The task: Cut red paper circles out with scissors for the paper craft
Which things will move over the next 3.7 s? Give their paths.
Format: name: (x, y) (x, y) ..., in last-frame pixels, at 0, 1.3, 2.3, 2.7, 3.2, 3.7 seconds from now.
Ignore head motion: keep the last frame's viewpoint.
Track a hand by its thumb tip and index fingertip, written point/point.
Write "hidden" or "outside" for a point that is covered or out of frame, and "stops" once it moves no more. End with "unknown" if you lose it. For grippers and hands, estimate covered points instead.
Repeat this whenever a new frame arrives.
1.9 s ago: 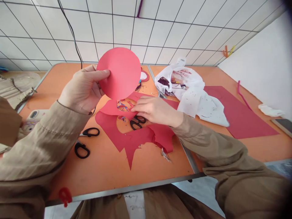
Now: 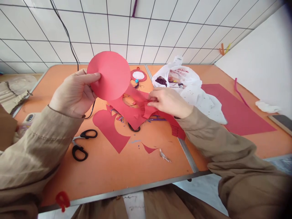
large red paper circle: (109, 75) (114, 81) (112, 77) (122, 95) (127, 103) (100, 106)
wide red paper offcut: (132, 114) (132, 114) (132, 114) (132, 114) (132, 114) (134, 120)
small triangular red paper scrap: (149, 148) (149, 148) (147, 141) hidden hidden hidden
left hand: (99, 77)/(93, 74) (107, 82)/(102, 80) (103, 80)/(100, 76) (116, 94)/(113, 92) (125, 101)/(124, 98) (100, 98)/(100, 97)
right hand: (150, 103)/(150, 102) (157, 98)/(154, 93) (149, 130)/(148, 132) (149, 123)/(150, 128) (137, 99)/(136, 94) (129, 117)/(126, 117)

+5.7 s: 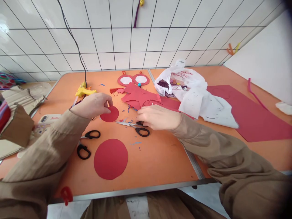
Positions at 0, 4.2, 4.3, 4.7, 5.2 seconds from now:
small red paper circle: (110, 114) (131, 113) stops
red paper sheet with drawn circles: (250, 116) hidden (193, 41) (138, 116) (135, 98)
small black-handled scissors: (137, 127) (148, 105) (148, 105) hidden hidden
left hand: (108, 111)/(110, 109) (126, 96)/(131, 94) (110, 74)/(130, 85) (120, 100)/(120, 98) (103, 88)/(104, 85)

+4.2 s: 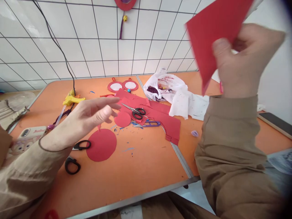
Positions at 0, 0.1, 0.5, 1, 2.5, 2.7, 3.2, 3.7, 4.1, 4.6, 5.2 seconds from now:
red paper sheet with drawn circles: hidden (164, 60) (129, 122) (123, 106) (93, 56) (101, 67) (104, 64) (99, 45) (114, 57) (114, 75) (105, 75)
large black-handled scissors: (74, 155) (74, 155) (74, 155) (74, 155) (74, 155) (74, 155) (74, 155) (74, 155) (59, 153) (56, 167) (116, 146)
small black-handled scissors: (136, 112) (136, 112) hidden hidden (134, 112) (135, 111) (138, 108) (129, 106) (140, 109) stops
left hand: (114, 105)/(120, 102) (96, 86)/(119, 93) (110, 107)/(111, 105) (92, 97)/(93, 94) (60, 74)/(51, 59) (71, 80)/(67, 71) (67, 79)/(63, 70) (46, 69)/(36, 55) (67, 77)/(61, 68) (81, 84)/(82, 80) (76, 83)/(77, 79)

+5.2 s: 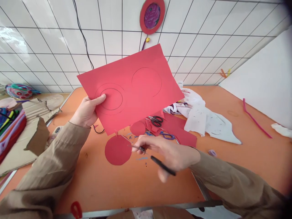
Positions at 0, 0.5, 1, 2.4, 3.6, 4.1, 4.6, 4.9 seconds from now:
red paper sheet with drawn circles: (130, 89) (131, 75) (139, 82) (143, 90) (142, 92) (141, 91) stops
large black-handled scissors: (150, 156) (161, 140) (159, 129) (153, 132) (157, 130) stops
left hand: (107, 94)/(107, 90) (104, 84)/(104, 80) (112, 87)/(112, 84) (118, 93)/(118, 90) (120, 94)/(119, 91) (118, 93)/(118, 90) stops
right hand: (148, 175)/(134, 151) (171, 154)/(153, 148) (161, 137)/(149, 130) (156, 138)/(145, 135) (156, 135)/(149, 134) (157, 132)/(151, 131) (156, 137)/(151, 131) (156, 135)/(151, 133)

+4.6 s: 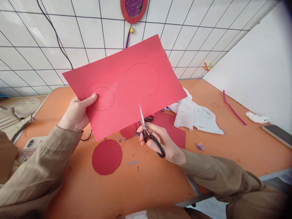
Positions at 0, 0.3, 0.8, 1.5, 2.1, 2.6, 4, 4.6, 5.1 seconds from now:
red paper sheet with drawn circles: (125, 87) (125, 88) (124, 90) (124, 90) (121, 89) (120, 95) (123, 106) (125, 107) (125, 106)
large black-handled scissors: (146, 131) (147, 132) (146, 132) (145, 131) (145, 133) (149, 127) (148, 125) (147, 128) (145, 128)
left hand: (99, 94)/(98, 89) (99, 94)/(99, 89) (99, 94)/(99, 89) (98, 94)/(98, 90) (97, 93)/(96, 88) (98, 95)/(98, 92) (106, 101)/(105, 99) (108, 102)/(108, 100) (108, 102)/(108, 100)
right hand: (145, 143)/(140, 134) (145, 140)/(141, 136) (140, 141)/(141, 137) (139, 144)/(141, 138) (141, 140)/(141, 139) (151, 127)/(145, 134) (150, 124)/(143, 132) (146, 127)/(142, 133) (143, 129)/(142, 135)

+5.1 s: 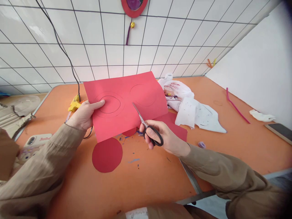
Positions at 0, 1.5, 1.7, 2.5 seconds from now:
red paper sheet with drawn circles: (125, 104) (130, 109) stops
large black-handled scissors: (146, 126) (151, 123) stops
left hand: (108, 100)/(108, 98) (112, 104)/(113, 100) stops
right hand: (143, 127)/(142, 133) (151, 122)/(147, 133) (151, 121)/(148, 133) (147, 125)/(148, 134)

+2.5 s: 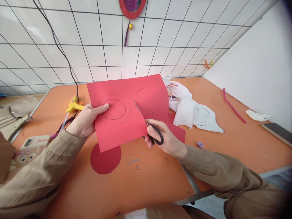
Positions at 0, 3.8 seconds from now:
red paper sheet with drawn circles: (129, 110) (130, 122)
large black-handled scissors: (149, 125) (148, 108)
left hand: (111, 104)/(112, 101) (118, 110)/(122, 108)
right hand: (145, 126)/(146, 134) (151, 112)/(151, 123)

